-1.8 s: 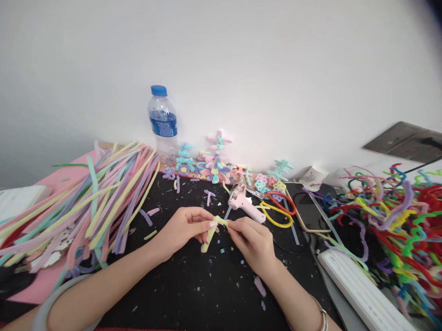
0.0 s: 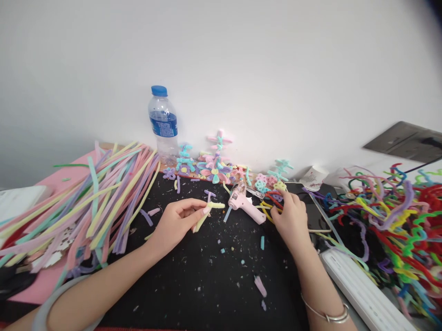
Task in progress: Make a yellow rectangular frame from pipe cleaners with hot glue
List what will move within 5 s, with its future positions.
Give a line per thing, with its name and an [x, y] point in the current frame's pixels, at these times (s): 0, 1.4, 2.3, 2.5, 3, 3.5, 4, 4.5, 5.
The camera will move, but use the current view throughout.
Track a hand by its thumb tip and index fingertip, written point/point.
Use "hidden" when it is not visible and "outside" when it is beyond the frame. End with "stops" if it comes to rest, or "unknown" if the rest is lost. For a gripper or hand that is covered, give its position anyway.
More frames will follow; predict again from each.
folded pale yellow pipe cleaner: [207, 211] [201, 197] [205, 203] [210, 219] [221, 228] [221, 229] [223, 227] [223, 226] [218, 226]
red and yellow handled scissors: [265, 200] [283, 203] [254, 207] [250, 219] [250, 222] stops
left hand: [209, 209]/[210, 210] [199, 200]/[200, 196] [202, 206]/[206, 204] [212, 222]/[212, 216] [219, 226]/[216, 225] [217, 229]/[220, 230] [216, 226]/[225, 228] [220, 230]/[223, 222] [219, 229]/[222, 219]
right hand: [275, 205]/[274, 191] [297, 214]/[293, 205] [252, 218]/[257, 211] [240, 226]/[249, 222] [232, 235]/[237, 230] [233, 233]/[237, 230] [228, 235]/[235, 231] [216, 241]/[227, 232] [219, 242]/[222, 226]

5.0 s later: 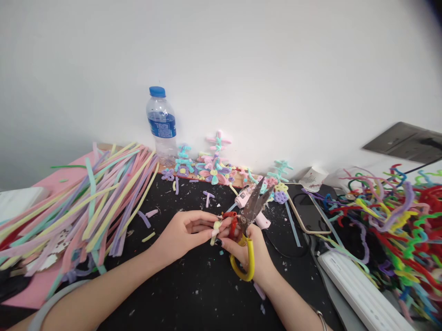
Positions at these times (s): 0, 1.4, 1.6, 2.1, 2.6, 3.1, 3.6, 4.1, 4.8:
folded pale yellow pipe cleaner: [216, 228] [221, 222] [221, 222] [220, 220] [218, 217] [217, 218] [207, 208] stops
red and yellow handled scissors: [245, 223] [255, 220] [255, 220] [254, 221] [249, 221] [245, 222] [237, 220] [236, 220] [234, 227]
left hand: [217, 231]/[221, 221] [219, 231]/[222, 218] [219, 232]/[222, 217] [216, 225]/[218, 215] [213, 217]/[214, 214] [212, 216]/[213, 216] [206, 210]/[205, 211] [204, 210]/[205, 211] [204, 212]/[204, 217]
right hand: [217, 244]/[221, 228] [237, 219]/[242, 227] [237, 219]/[242, 227] [235, 221]/[240, 230] [230, 226]/[236, 235] [225, 233]/[232, 237] [237, 231]/[245, 223] [235, 230]/[244, 222] [228, 235]/[246, 236]

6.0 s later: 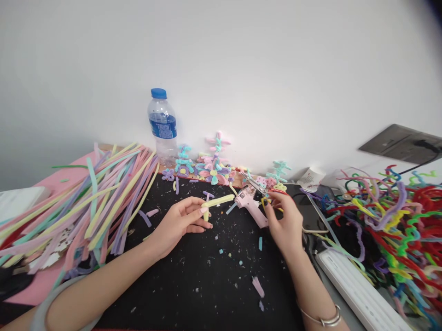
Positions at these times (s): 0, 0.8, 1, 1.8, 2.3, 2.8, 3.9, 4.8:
folded pale yellow pipe cleaner: [215, 202] [222, 215] [220, 216] [216, 235] [216, 239] [214, 237] [216, 232] [220, 240]
left hand: [207, 207]/[207, 206] [217, 226]/[218, 224] [217, 226]/[218, 224] [219, 231]/[219, 222] [220, 232]/[220, 225] [217, 226]/[220, 219] [223, 236]/[226, 219] [218, 220]/[216, 229]
right hand: [269, 205]/[268, 195] [226, 233]/[224, 228] [228, 231]/[223, 226] [232, 228]/[228, 214] [225, 230]/[219, 223] [229, 227]/[227, 220] [228, 231]/[221, 225] [229, 229]/[221, 224]

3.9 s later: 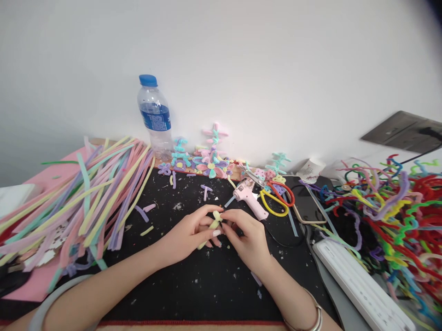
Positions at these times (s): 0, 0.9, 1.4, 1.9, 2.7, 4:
folded pale yellow pipe cleaner: [213, 225] [218, 234] [222, 215] [218, 225] [212, 237] [216, 215]
left hand: [221, 230]/[225, 213] [215, 214]/[214, 223] [213, 215]/[215, 220] [213, 229]/[218, 223] [218, 230]/[216, 231] [212, 218]/[216, 209]
right hand: [226, 224]/[219, 219] [228, 223]/[219, 218] [225, 222]/[222, 217] [219, 231]/[219, 233] [216, 237]/[219, 242] [225, 221]/[217, 216]

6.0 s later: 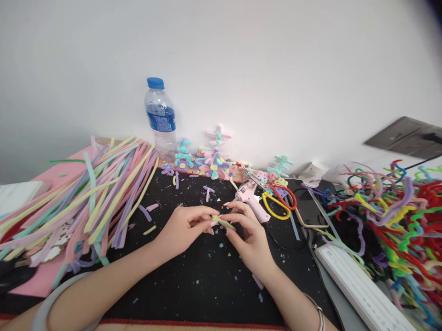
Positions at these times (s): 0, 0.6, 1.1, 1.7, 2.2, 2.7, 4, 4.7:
folded pale yellow pipe cleaner: [222, 222] [219, 220] [221, 216] [216, 204] [215, 207] [211, 208] [215, 204] [221, 214]
pink hot glue gun: [251, 199] [251, 199] [250, 197] [276, 195] [257, 212] [252, 213] [270, 193] [262, 195]
left hand: [214, 221]/[220, 217] [214, 220]/[219, 216] [209, 215]/[215, 210] [206, 206]/[208, 199] [204, 210]/[210, 202] [205, 211]/[211, 202] [207, 203]/[206, 196] [211, 214]/[214, 205]
right hand: [229, 228]/[221, 220] [226, 231]/[216, 228] [253, 208]/[259, 193] [261, 202]/[260, 203] [245, 222]/[246, 219] [241, 223]/[241, 222] [267, 202]/[268, 187] [241, 219]/[238, 202]

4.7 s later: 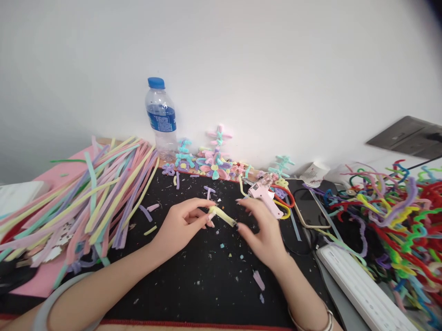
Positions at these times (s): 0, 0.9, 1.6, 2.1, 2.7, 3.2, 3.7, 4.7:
folded pale yellow pipe cleaner: [222, 214] [223, 219] [222, 220] [225, 230] [224, 229] [224, 231] [225, 239] [225, 242]
left hand: [212, 214]/[215, 206] [216, 221]/[220, 218] [217, 224]/[224, 219] [217, 224]/[222, 217] [218, 225]/[221, 229] [220, 226]/[222, 233] [221, 231]/[224, 238] [223, 234]/[222, 243]
right hand: [242, 220]/[239, 202] [227, 227]/[219, 222] [228, 224]/[221, 224] [231, 220]/[223, 225] [227, 221]/[224, 228] [226, 225]/[227, 230] [229, 231]/[231, 235] [228, 230]/[230, 237]

